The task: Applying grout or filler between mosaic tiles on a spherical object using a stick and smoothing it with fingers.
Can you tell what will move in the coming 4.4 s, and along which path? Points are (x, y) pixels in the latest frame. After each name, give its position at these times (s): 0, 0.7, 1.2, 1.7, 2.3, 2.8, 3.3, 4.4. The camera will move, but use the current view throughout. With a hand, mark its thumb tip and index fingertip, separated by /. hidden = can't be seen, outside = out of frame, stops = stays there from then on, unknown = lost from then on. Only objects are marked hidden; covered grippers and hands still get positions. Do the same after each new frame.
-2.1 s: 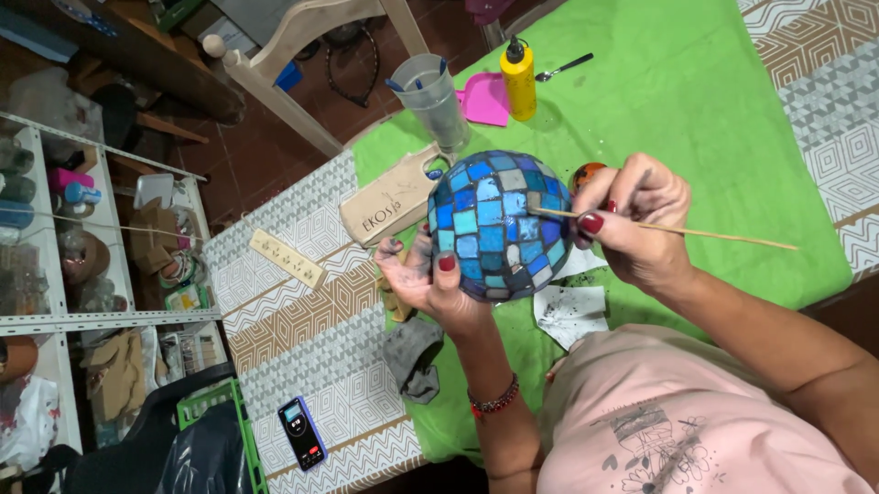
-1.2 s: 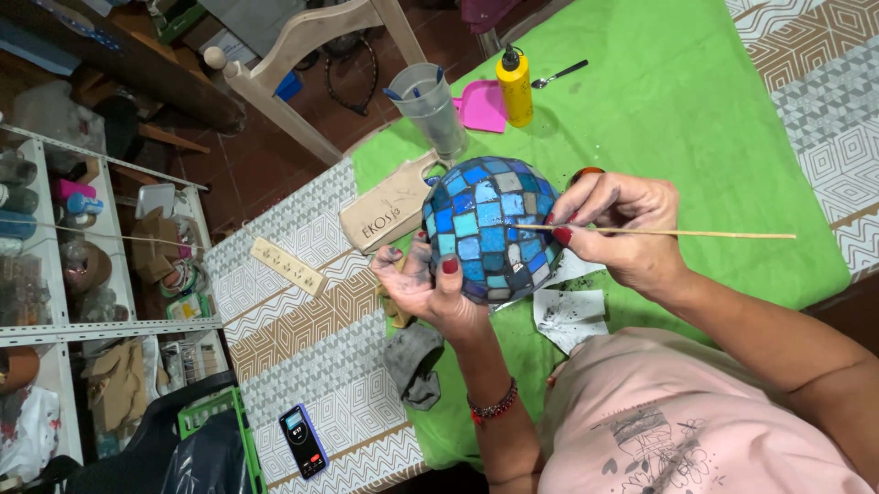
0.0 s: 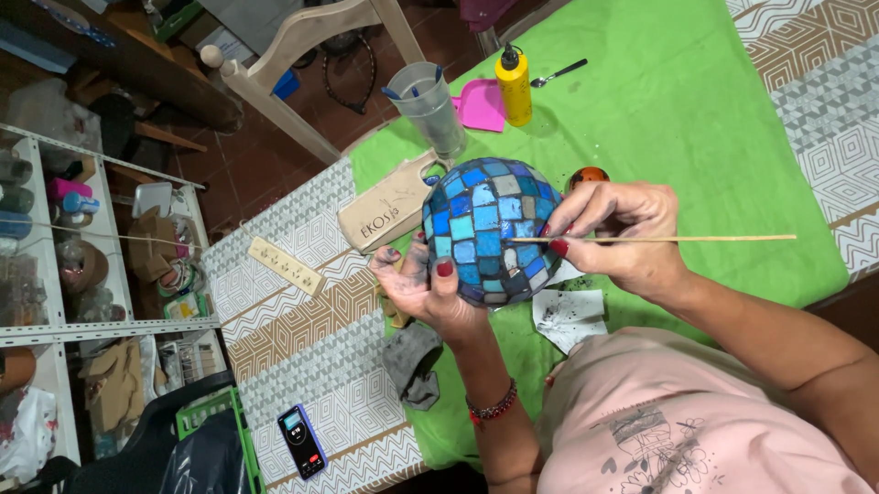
long thin wooden stick: (654, 239) (657, 228) (664, 216) (661, 231) (658, 235) (659, 239) (660, 240) (676, 238)
right hand: (548, 242)/(577, 244) (553, 240)/(578, 240) (569, 230)/(599, 227) (552, 248)/(585, 247) (549, 249)/(583, 250) (553, 249)/(584, 252) (554, 251)/(586, 254) (562, 248)/(599, 248)

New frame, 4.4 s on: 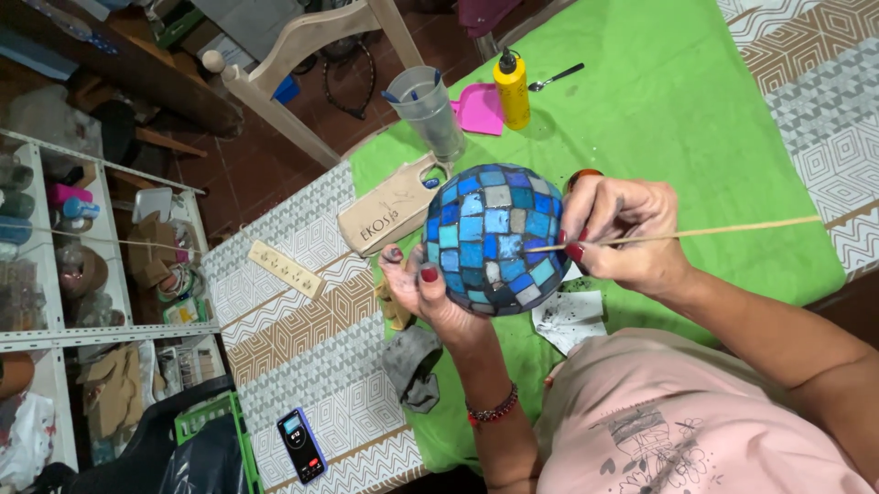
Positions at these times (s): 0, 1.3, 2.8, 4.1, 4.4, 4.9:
long thin wooden stick: (673, 235) (655, 229) (658, 210) (666, 219) (662, 227) (668, 257)
right hand: (560, 247)/(596, 246) (554, 240)/(586, 243) (559, 226)/(592, 225) (561, 231)/(591, 232) (557, 235)/(589, 236) (548, 245)/(584, 255)

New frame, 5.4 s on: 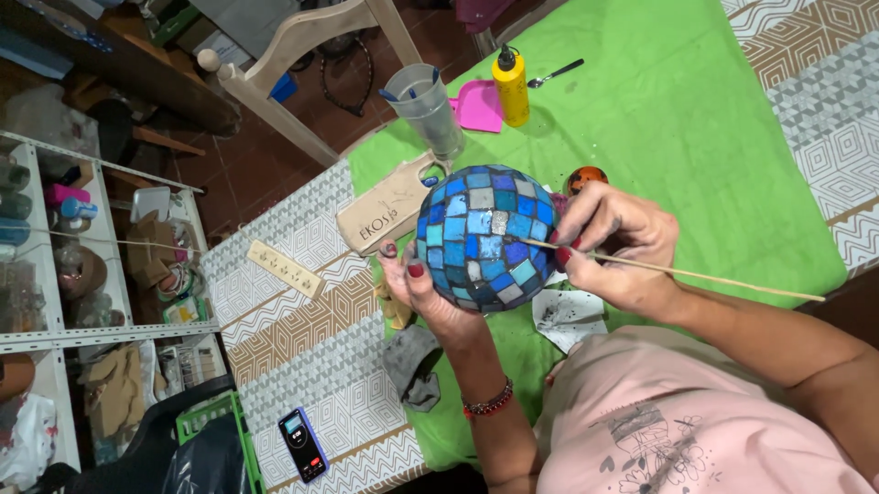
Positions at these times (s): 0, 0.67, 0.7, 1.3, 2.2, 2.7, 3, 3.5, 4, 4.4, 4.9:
blue mosaic sphere: (488, 239) (492, 240) (492, 240) (485, 237) (468, 233) (469, 233) (460, 238) (467, 235) (480, 236) stops
long thin wooden stick: (672, 270) (676, 238) (676, 238) (651, 233) (581, 260) (651, 224) (643, 138) (682, 137) (653, 226) stops
left hand: (415, 258)/(388, 237) (416, 261)/(391, 241) (416, 261)/(391, 241) (413, 259)/(390, 240) (401, 247)/(374, 241) (390, 247)/(376, 240) (387, 252)/(374, 248) (392, 249)/(373, 243) (408, 256)/(382, 245) (405, 257)/(386, 248) (403, 253)/(392, 243)
right hand: (549, 248)/(581, 259) (554, 243)/(591, 244) (552, 242)/(588, 244) (558, 217)/(575, 221) (546, 250)/(537, 239) (541, 217)/(526, 188) (548, 172)/(538, 175) (558, 178)/(537, 173) (525, 235)/(559, 233) (513, 241)/(549, 244) (517, 249)/(552, 249)

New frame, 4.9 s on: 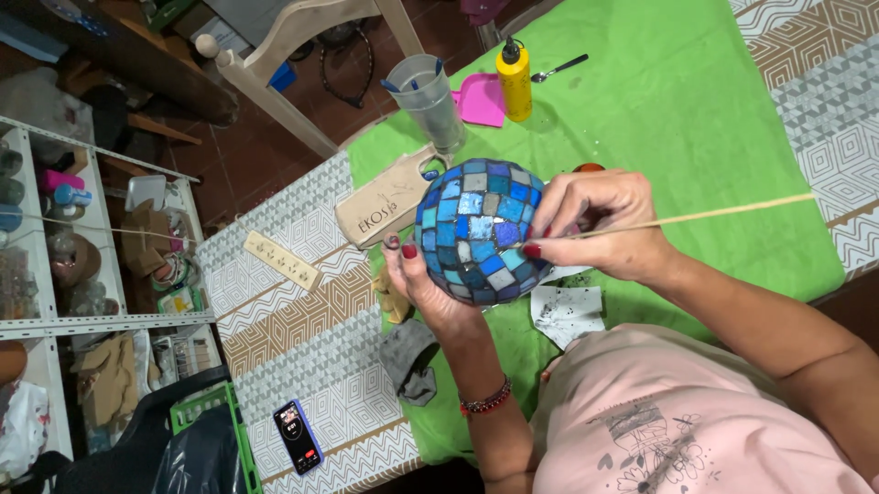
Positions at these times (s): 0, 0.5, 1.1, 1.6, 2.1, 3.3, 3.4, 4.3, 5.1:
long thin wooden stick: (666, 221) (660, 197) (653, 230) (666, 186) (644, 210) (639, 215) (643, 200) (666, 219) (657, 204)
left hand: (405, 244)/(394, 234) (401, 239)/(394, 231) (414, 207)/(405, 227) (391, 204)/(409, 212) (389, 199)/(411, 200) (392, 208)/(411, 218) (392, 214)/(408, 229) (402, 212)/(403, 234) (405, 213)/(406, 233)
right hand: (521, 241)/(557, 242) (526, 229)/(562, 229) (525, 239)/(553, 243) (557, 193)/(580, 199) (548, 227)/(557, 219) (542, 244)/(557, 243) (548, 232)/(565, 227) (538, 236)/(565, 235) (544, 231)/(571, 228)

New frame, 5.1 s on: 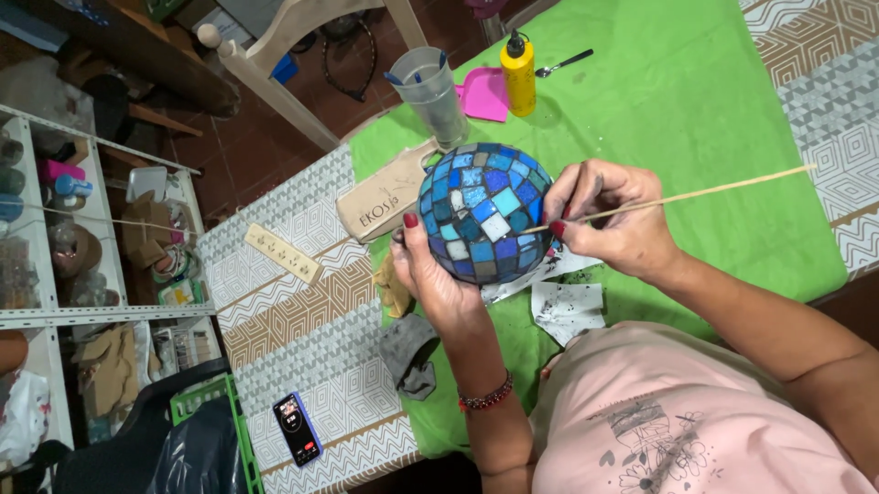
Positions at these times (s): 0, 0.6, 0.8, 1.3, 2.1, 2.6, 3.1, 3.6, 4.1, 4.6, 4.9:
blue mosaic sphere: (488, 213) (490, 214) (490, 214) (492, 214) (492, 212) (492, 214) (493, 214) (494, 212) (469, 210) stops
long thin wooden stick: (662, 200) (671, 202) (669, 202) (665, 202) (654, 202) (663, 198) (667, 198) (654, 203) (535, 283) (544, 281) (547, 283)
right hand: (547, 226)/(574, 224) (546, 229)/(574, 227) (547, 229)/(572, 228) (545, 230)/(570, 228) (540, 230)/(566, 229) (545, 226)/(571, 224) (546, 226)/(575, 226) (541, 228)/(565, 229) (524, 292)/(514, 258) (507, 292)/(513, 263) (506, 290)/(517, 265)

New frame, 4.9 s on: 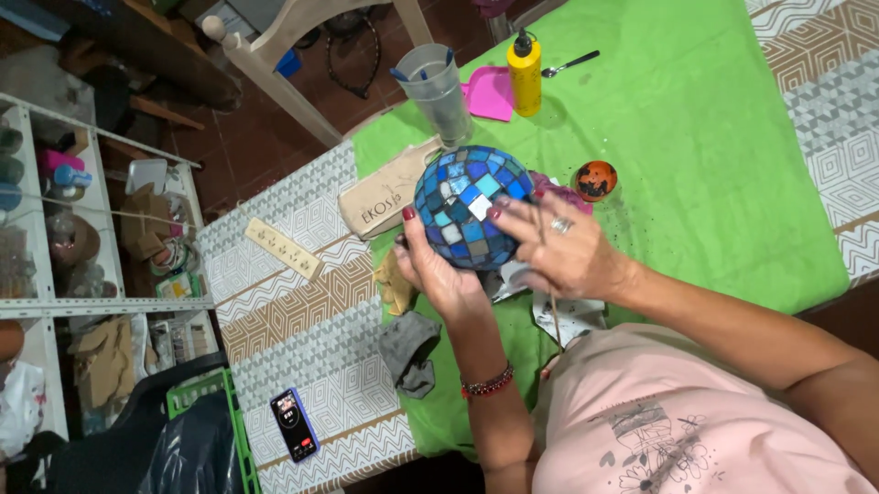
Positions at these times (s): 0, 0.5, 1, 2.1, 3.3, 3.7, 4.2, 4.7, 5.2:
blue mosaic sphere: (475, 209) (472, 211) (467, 211) (507, 201) (502, 188) (504, 178) (514, 164) (501, 167) (503, 175)
long thin wooden stick: (549, 281) (539, 282) (595, 246) (601, 191) (601, 164) (686, 153) (674, 208) (653, 234) (648, 249)
left hand: (413, 201)/(413, 221) (410, 212)/(415, 226) (401, 207)/(397, 233) (524, 264)/(419, 212) (540, 223)/(423, 192) (474, 221)/(422, 200) (501, 196)/(434, 201) (495, 207)/(422, 208) (499, 215)/(431, 209)
right hand: (509, 288)/(520, 264) (511, 305)/(523, 269) (580, 239)/(549, 191) (560, 169)/(523, 170) (562, 137)/(512, 182) (635, 122)/(609, 102) (563, 198)/(584, 189) (534, 202)/(561, 214) (530, 213)/(556, 228)

